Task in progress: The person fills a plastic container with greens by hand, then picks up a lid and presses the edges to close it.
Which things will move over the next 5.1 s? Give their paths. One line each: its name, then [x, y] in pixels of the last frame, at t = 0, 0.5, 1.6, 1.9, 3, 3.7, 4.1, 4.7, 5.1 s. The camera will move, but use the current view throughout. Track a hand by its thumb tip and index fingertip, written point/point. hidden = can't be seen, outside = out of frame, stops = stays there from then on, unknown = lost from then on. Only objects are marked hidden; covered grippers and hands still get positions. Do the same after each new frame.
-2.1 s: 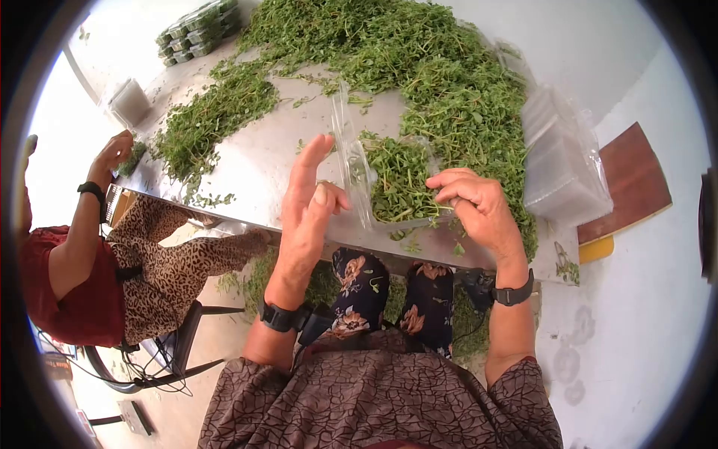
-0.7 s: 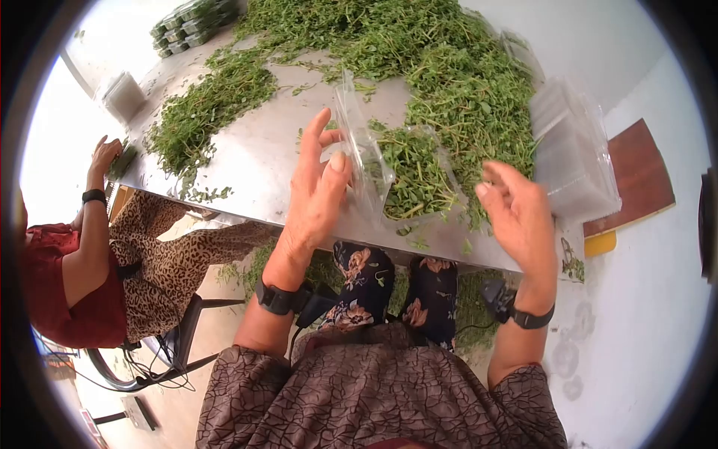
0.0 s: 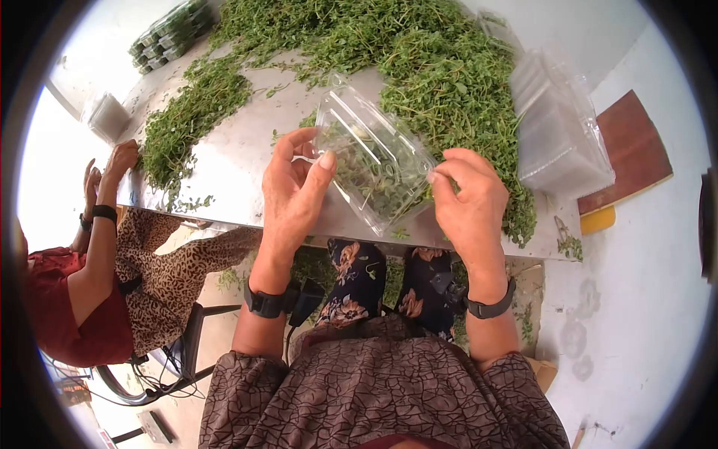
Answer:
clear plastic clamshell container of greens: [379, 166] [396, 171] [393, 174] [375, 183] [378, 197] [384, 197] [387, 191] stops
left hand: [331, 153]/[318, 135] [343, 155]/[322, 153] [317, 155]/[317, 139] [295, 164]/[307, 159] [315, 169]/[326, 159] [339, 169]/[346, 160] [348, 169]/[338, 148] [346, 171]/[341, 157] [352, 171]/[368, 168]
right hand: [440, 173]/[442, 171] [443, 185]/[445, 163] [433, 198]/[433, 188] [433, 196]/[431, 189] [445, 196]/[448, 176] [444, 196]/[445, 181] stops

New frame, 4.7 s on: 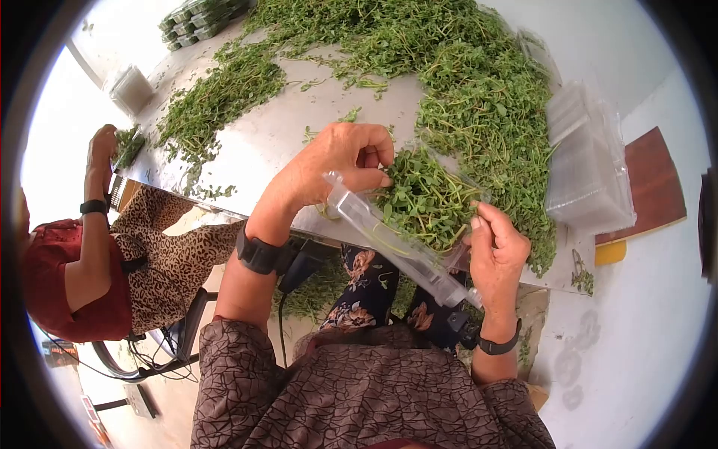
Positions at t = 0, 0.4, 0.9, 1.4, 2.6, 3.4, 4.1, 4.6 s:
clear plastic clamshell container of greens: [422, 208] [421, 209] [422, 212] [421, 216] [426, 213] [433, 191] [432, 187] [430, 217]
left hand: [382, 182]/[378, 167] [389, 183]/[406, 183] [395, 177]/[405, 173] [394, 178]/[401, 180] [390, 180]/[400, 180] [397, 171]/[400, 174] [392, 142]/[387, 130] [381, 192]/[385, 147]
right hand: [475, 221]/[477, 206] [474, 221]/[476, 206] [477, 219]/[482, 201] [480, 229]/[477, 210] [412, 304]/[420, 287] [469, 237]/[473, 229] [472, 226]/[475, 213] [473, 247]/[491, 221]

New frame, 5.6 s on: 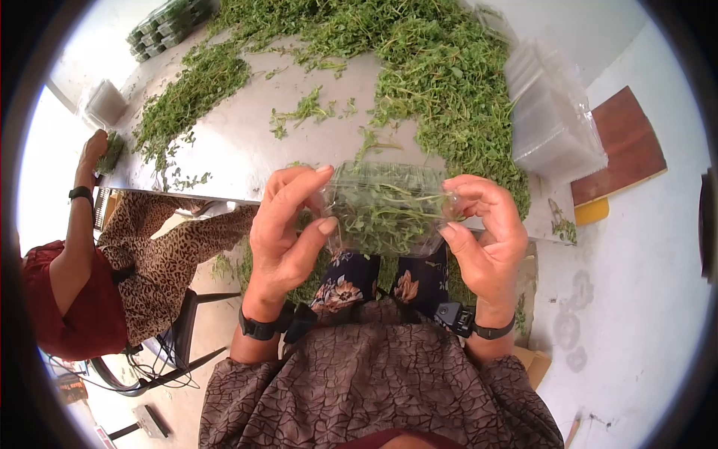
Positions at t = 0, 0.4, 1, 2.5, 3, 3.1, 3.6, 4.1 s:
clear plastic clamshell container of greens: [387, 209] [373, 245] [386, 169] [388, 169] [390, 166] [389, 165] [394, 165] [395, 161]
left hand: [328, 227]/[326, 169] [318, 256]/[320, 215] [332, 174]/[330, 139] [338, 135]/[338, 126] [336, 137]/[335, 131] stops
right hand: [444, 223]/[459, 188] [427, 259]/[431, 228] [440, 195]/[452, 166] [453, 172]/[459, 164] [457, 169]/[464, 161] [458, 168]/[463, 160] [461, 170]/[467, 164] [461, 173]/[465, 157]

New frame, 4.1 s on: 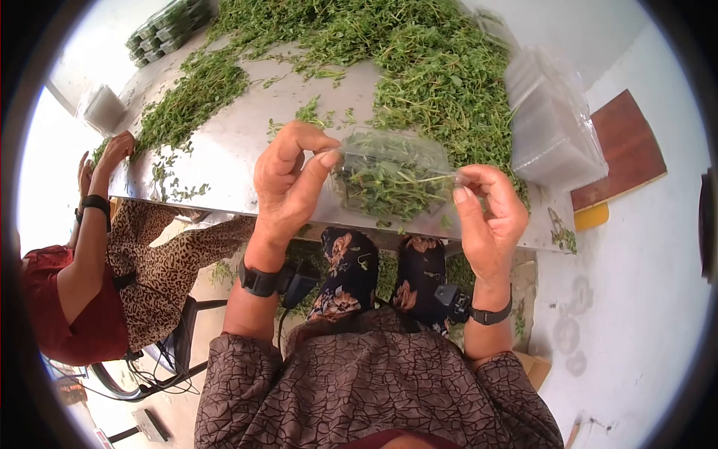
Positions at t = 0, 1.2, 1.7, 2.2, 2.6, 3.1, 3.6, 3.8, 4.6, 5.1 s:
clear plastic clamshell container of greens: [393, 176] [393, 179] [392, 180] [391, 179] [388, 177] [388, 179] [388, 180] [387, 179] [363, 135] [369, 133]
left hand: [332, 154]/[330, 147] [333, 160]/[326, 152] [328, 159]/[325, 155] [328, 158]/[326, 154] [327, 158]/[322, 152] [322, 159]/[322, 156] [328, 165]/[320, 160] [329, 166]/[320, 161] [300, 138]/[304, 136] [355, 179]/[338, 139]
right hand: [460, 188]/[463, 172] [462, 189]/[465, 178] [460, 189]/[465, 183] [462, 188]/[464, 182] [456, 181]/[460, 171] [457, 187]/[463, 174] [458, 185]/[465, 181] [458, 187]/[465, 181] [416, 195]/[428, 163] [421, 194]/[423, 176]

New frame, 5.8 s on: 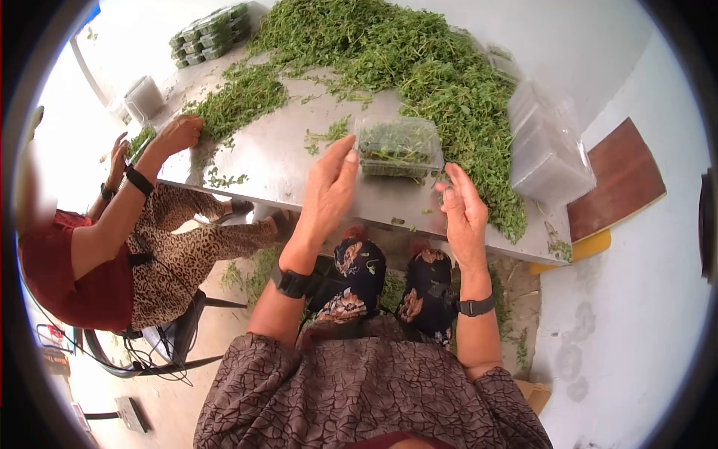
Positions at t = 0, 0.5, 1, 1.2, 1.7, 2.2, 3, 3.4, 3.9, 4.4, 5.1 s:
clear plastic clamshell container of greens: [397, 147] [392, 154] [389, 167] [387, 170] [388, 161] [394, 161] [407, 166] [413, 165] stops
left hand: [355, 154]/[354, 139] [349, 159]/[343, 145] [335, 171]/[341, 164] [333, 177]/[340, 170] [341, 199]/[342, 182] [342, 200]/[345, 172] [380, 163]/[345, 143] [371, 152]/[356, 127] [385, 162]/[373, 137] [382, 154]/[387, 143] [408, 208]/[400, 157]
right hand: [448, 188]/[452, 164] [438, 175]/[438, 165] [430, 176]/[435, 168] [427, 182]/[431, 178] [428, 192]/[435, 180] [438, 193]/[442, 173] [427, 199]/[424, 203] [460, 191]/[458, 186] [459, 184]/[451, 174] [456, 189]/[449, 184] [448, 190]/[440, 186]

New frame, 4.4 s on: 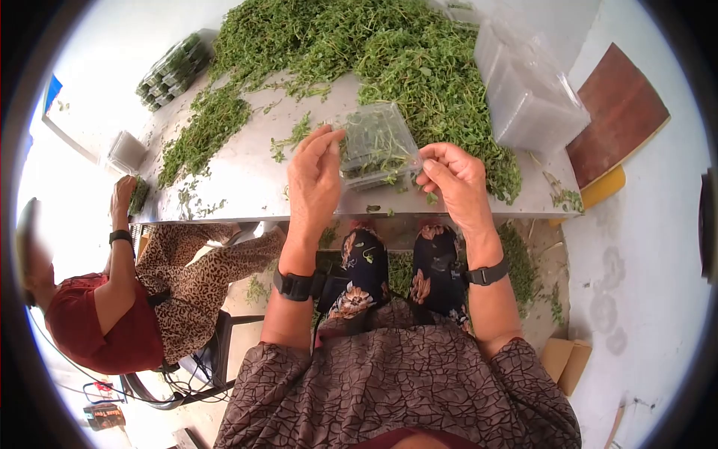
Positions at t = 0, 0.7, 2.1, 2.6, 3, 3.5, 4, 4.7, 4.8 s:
clear plastic clamshell container of greens: [376, 145] [375, 150] [373, 151] [381, 150] [382, 161] [377, 166] [371, 158] [377, 152] [378, 152]
left hand: [335, 144]/[340, 131] [377, 193]/[355, 142] [342, 195]/[325, 149] [345, 198]/[335, 161] [340, 189]/[339, 173] [340, 192]/[340, 186] [329, 179]/[332, 165] [335, 173]/[342, 147] [336, 173]/[343, 148]

